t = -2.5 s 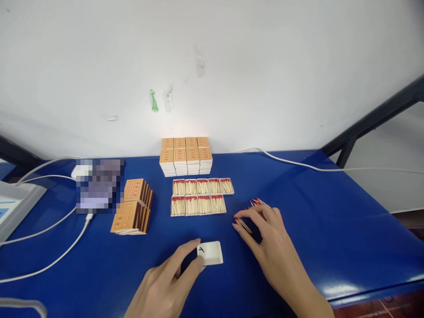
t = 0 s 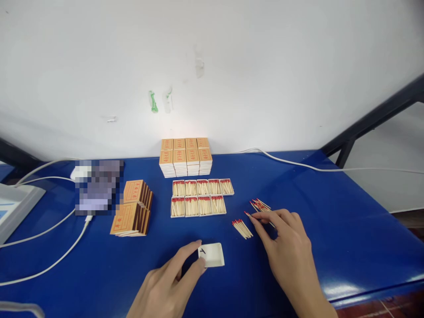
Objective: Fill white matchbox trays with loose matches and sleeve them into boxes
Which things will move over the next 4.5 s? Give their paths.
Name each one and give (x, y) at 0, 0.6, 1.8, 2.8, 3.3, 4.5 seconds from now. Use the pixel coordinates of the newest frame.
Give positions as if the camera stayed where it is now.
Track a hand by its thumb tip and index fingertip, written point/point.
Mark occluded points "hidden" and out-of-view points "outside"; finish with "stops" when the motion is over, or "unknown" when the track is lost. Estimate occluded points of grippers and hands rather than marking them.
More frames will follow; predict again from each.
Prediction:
loose red-tipped matches: (259, 209) (263, 211) (265, 210) (264, 208) (245, 228) (246, 228)
left hand: (180, 278)/(204, 264) (190, 282)/(204, 264) (184, 278)/(205, 263) (189, 280)/(206, 264) stops
right hand: (253, 218)/(252, 219) (273, 224)/(270, 224) (255, 225)/(255, 226) (263, 216)/(263, 219) (252, 218)/(253, 226) (262, 222)/(261, 224)

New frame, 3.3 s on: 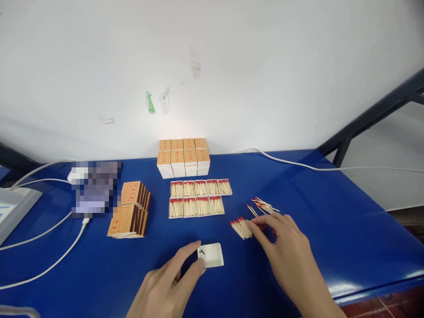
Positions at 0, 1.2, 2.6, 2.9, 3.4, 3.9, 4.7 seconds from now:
left hand: (188, 281)/(204, 264) (189, 282)/(204, 263) (186, 280)/(205, 266) (195, 290)/(205, 265) (186, 280)/(204, 265) (187, 281)/(204, 265) (197, 287)/(205, 263)
right hand: (251, 218)/(251, 226) (260, 222)/(259, 224) (272, 214)/(271, 217) (262, 219)/(262, 223) (264, 221)/(264, 226) (264, 224)/(264, 230) (256, 218)/(255, 224)

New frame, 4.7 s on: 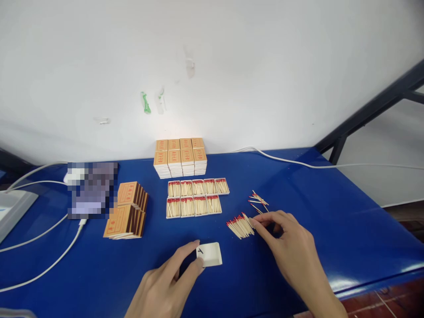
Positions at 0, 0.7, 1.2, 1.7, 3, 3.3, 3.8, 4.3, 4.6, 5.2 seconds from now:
left hand: (194, 286)/(203, 263) (188, 283)/(203, 264) (194, 288)/(203, 263) (185, 279)/(202, 262) (178, 275)/(203, 263) (185, 280)/(202, 263) (185, 280)/(202, 262) (182, 277)/(203, 262) (185, 281)/(202, 262) (195, 287)/(203, 263)
right hand: (252, 216)/(252, 223) (252, 217)/(254, 221) (251, 212)/(255, 219) (253, 212)/(254, 220) (260, 209)/(260, 218) (247, 207)/(250, 214) (252, 214)/(254, 223) (267, 211)/(267, 218) (266, 210)/(268, 216) (258, 200)/(256, 200)

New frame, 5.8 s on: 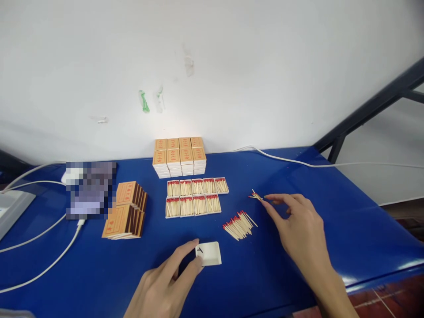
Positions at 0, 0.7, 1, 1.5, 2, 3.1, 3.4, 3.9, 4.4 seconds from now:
right hand: (264, 199)/(265, 201) (269, 210)/(270, 216) (257, 215)/(257, 222) (255, 203)/(253, 206) (251, 206)/(251, 208) (257, 201)/(257, 202) (255, 205)/(256, 203) (259, 219)/(264, 225) (256, 210)/(255, 213)

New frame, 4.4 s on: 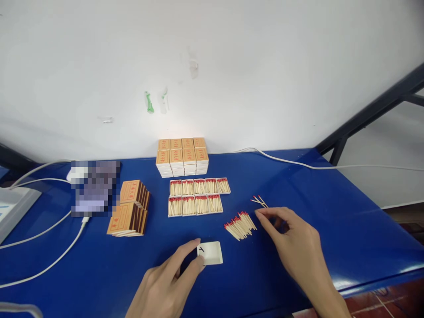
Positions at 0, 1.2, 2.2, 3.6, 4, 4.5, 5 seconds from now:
small bunch of red-tipped matches: hidden (233, 230) (234, 230) (240, 241) (239, 239) (239, 236) (209, 248)
left hand: (178, 273)/(204, 261) (185, 271)/(203, 259) (205, 266)/(208, 238) (207, 263)/(208, 236) (207, 265)/(209, 238) (207, 265)/(210, 236) (206, 264)/(207, 232)
right hand: (257, 209)/(256, 213) (252, 213)/(252, 218) (241, 232)/(238, 234) (242, 237)/(246, 248) (245, 235)/(246, 245) (248, 237)/(241, 244) (220, 245)/(209, 244)

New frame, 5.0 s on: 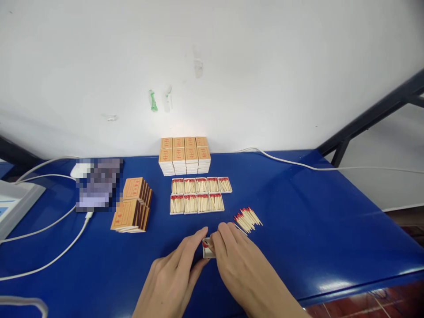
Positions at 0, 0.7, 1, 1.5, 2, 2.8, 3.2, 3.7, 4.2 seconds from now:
small bunch of red-tipped matches: hidden hidden hidden hidden (242, 223) (236, 233) (213, 247) (214, 247) (217, 247)
left hand: (208, 261)/(209, 230) (207, 259)/(210, 233) (204, 260)/(212, 245) (205, 260)/(213, 241) (202, 260)/(212, 241) (207, 256)/(211, 234) (206, 258)/(209, 233) (207, 258)/(209, 233) (198, 258)/(215, 244)
right hand: (222, 243)/(210, 242) (224, 241)/(216, 249) (224, 236)/(217, 249) (225, 239)/(214, 245) (250, 226)/(248, 224) (245, 236)/(237, 237) (226, 247)/(213, 250) (232, 247)/(219, 250) (247, 227)/(245, 230)

